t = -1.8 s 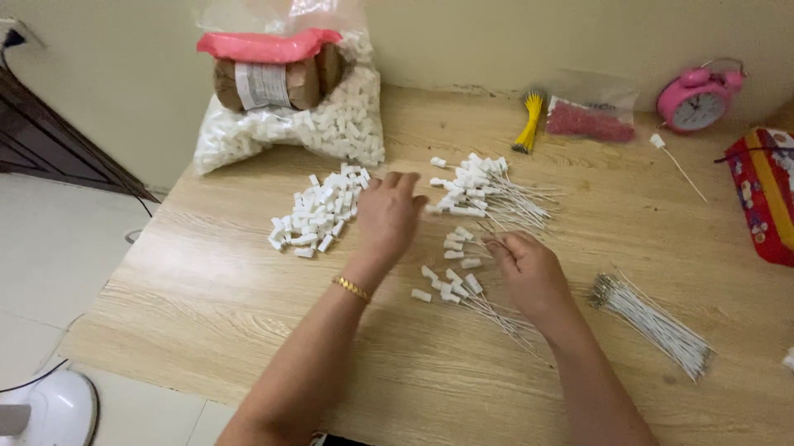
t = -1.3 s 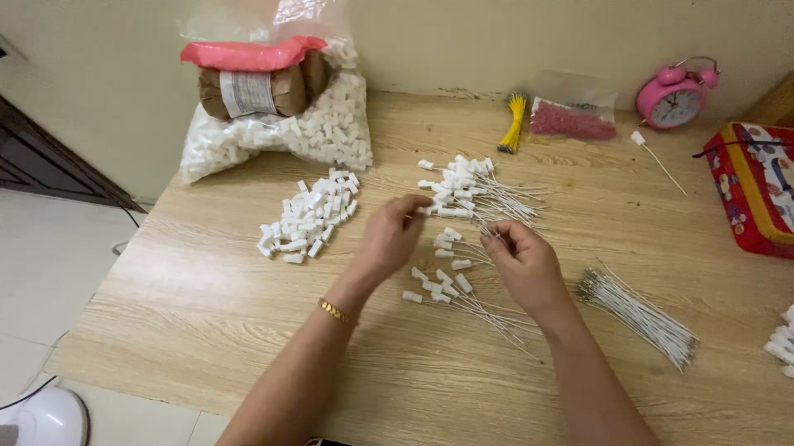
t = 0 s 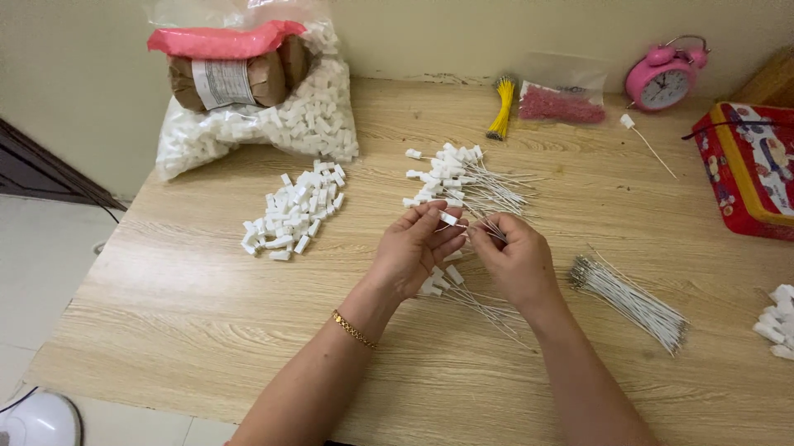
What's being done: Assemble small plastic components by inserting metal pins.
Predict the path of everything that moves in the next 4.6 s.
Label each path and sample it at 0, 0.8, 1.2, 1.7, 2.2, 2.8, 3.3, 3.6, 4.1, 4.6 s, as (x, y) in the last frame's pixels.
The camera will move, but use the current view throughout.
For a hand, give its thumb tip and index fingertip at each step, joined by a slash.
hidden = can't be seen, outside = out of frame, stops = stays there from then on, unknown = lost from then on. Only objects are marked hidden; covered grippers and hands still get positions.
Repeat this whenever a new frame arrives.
white plastic connector: (448, 218) (453, 221) (456, 221) (461, 228) (430, 255) hidden hidden hidden hidden hidden
left hand: (432, 208)/(440, 203) (439, 211)/(442, 210) (442, 210)/(444, 210) (450, 220)/(450, 219) (335, 201)/(333, 198) (458, 225)/(462, 215) (454, 221)/(463, 219) (457, 221)/(464, 225) (457, 220)/(461, 223) (450, 222)/(457, 211)

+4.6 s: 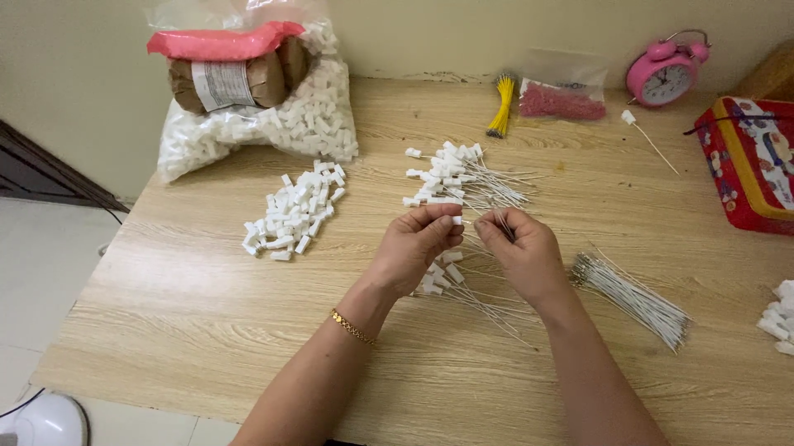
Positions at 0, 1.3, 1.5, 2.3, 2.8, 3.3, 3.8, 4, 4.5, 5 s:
small bunch of white pin wires: (502, 224) (479, 218) (493, 210) (494, 228) (495, 234) (495, 232) (486, 229) (486, 228) (471, 223) (488, 231)
left hand: (448, 221)/(455, 211) (364, 187)/(355, 182) (332, 195)/(334, 194) (465, 223)/(468, 216) (443, 211)/(446, 201) (449, 222)/(451, 204) (455, 226)/(456, 210) (460, 229)/(460, 212) (336, 210)/(331, 198) (433, 221)/(440, 207)

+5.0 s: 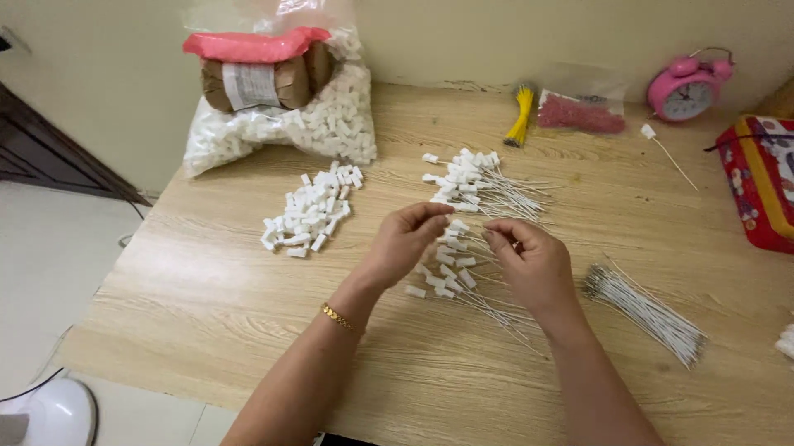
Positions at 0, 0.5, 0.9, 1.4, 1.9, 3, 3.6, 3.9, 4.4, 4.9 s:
bunch of white pin wires: hidden hidden hidden hidden hidden (620, 282) (667, 257) (620, 250) (526, 227) (499, 242)
small pile of wired white connectors: (462, 275) (462, 275) (462, 275) (462, 275) (462, 275) (482, 242) (488, 207) hidden hidden hidden
white plastic connector: (448, 219) (463, 230) (466, 234) (466, 235) (471, 239) hidden hidden hidden hidden hidden
left hand: (445, 224)/(452, 211) (457, 226)/(462, 222) (458, 226)/(465, 226) (458, 226)/(465, 227) (463, 228)/(468, 231) (482, 269)/(490, 237) (468, 246)/(473, 205) (480, 224)/(473, 186) (430, 181)/(420, 161) (372, 163)/(337, 160)
right hand: (487, 239)/(486, 236) (487, 243)/(486, 239) (488, 246)/(485, 241) (489, 245)/(487, 242) (485, 248)/(483, 244) (620, 286)/(620, 282) (665, 264)/(666, 261) (624, 260)/(621, 258) (522, 234)/(518, 228) (491, 250)/(490, 247)

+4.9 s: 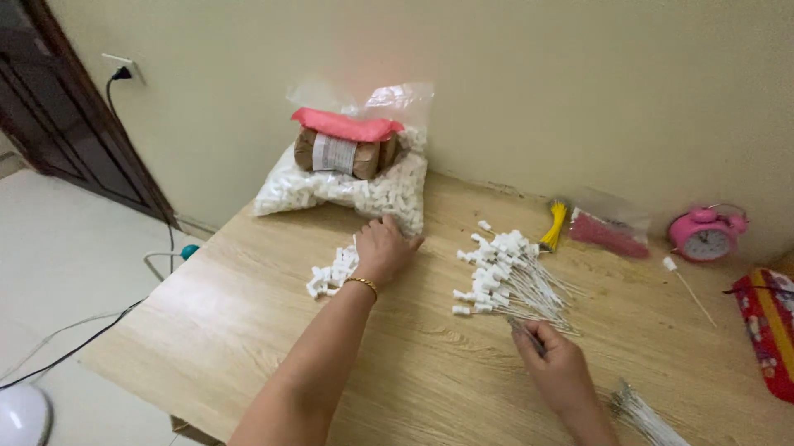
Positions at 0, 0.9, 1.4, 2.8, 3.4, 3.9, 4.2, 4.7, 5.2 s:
bunch of white pin wires: (526, 334) (521, 321) (524, 309) (526, 308) (530, 310) (528, 309) (523, 309) (523, 308) (535, 294)
handful of white plastic connectors: (385, 233) (389, 318) (399, 326) stops
white plastic connector: hidden hidden (499, 297) (489, 297) (493, 296) (494, 297) (500, 303) (501, 305) (478, 322)
left hand: (419, 236)/(389, 227) (435, 329)/(438, 320) (496, 302)/(497, 288) (475, 286)/(478, 281) (478, 293)/(484, 281) (478, 294)/(483, 283) (485, 300)/(488, 291) (489, 302)/(490, 293) (439, 305)/(444, 286)
right hand: (518, 340)/(517, 337) (516, 326)/(514, 328) (507, 319)/(510, 315) (509, 315)/(510, 314) (511, 316)/(518, 320) (512, 315)/(517, 318) (508, 315)/(515, 317) (508, 316)/(514, 320) (523, 293)/(522, 318)

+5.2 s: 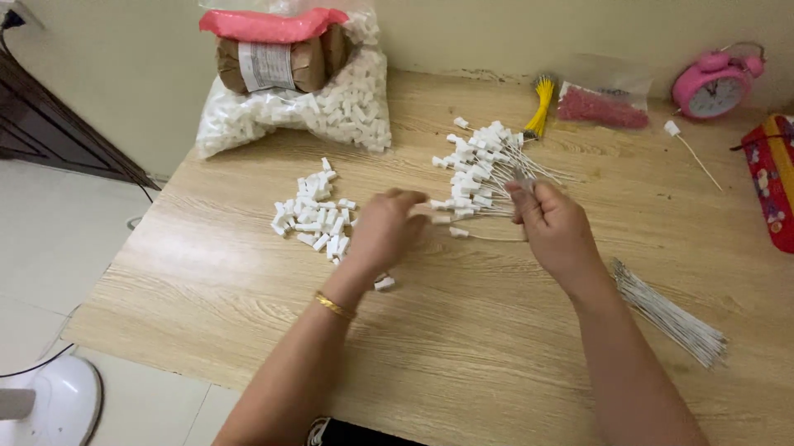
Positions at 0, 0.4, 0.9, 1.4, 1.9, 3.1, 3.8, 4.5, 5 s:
bunch of white pin wires: (525, 188) (514, 197) (504, 202) (513, 205) (513, 205) (510, 209) (501, 209) (508, 204) (509, 205)
white plastic connector: hidden hidden (476, 200) (482, 203) (484, 202) (479, 205) (482, 207) (471, 218) hidden
left hand: (424, 219)/(428, 198) (406, 230)/(402, 226) (469, 202)/(477, 190) (476, 199)/(479, 201) (475, 199)/(480, 202) (465, 198)/(467, 198) (472, 204)/(469, 200) (389, 236)/(397, 236) (460, 186)/(462, 191)
right hand: (511, 190)/(512, 217) (495, 202)/(500, 202) (495, 208)/(496, 218) (496, 214)/(495, 216) (495, 215)/(494, 211) (493, 217)/(496, 219) (496, 223)/(496, 224) (499, 208)/(498, 211) (493, 213)/(493, 210)

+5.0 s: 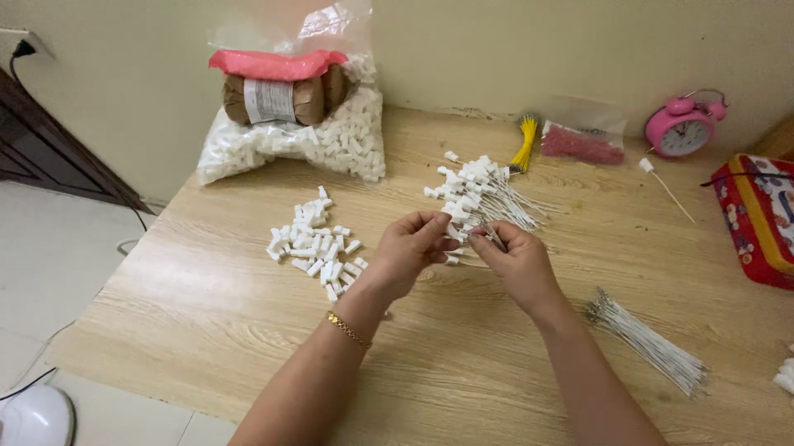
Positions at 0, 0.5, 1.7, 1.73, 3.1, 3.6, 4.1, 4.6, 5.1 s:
left hand: (444, 216)/(446, 220) (437, 216)/(448, 219) (396, 249)/(394, 233) (395, 258)/(392, 241) (464, 235)/(463, 228) (448, 225)/(451, 214) (451, 231)/(452, 220) (459, 238)/(458, 229) (400, 268)/(400, 247)

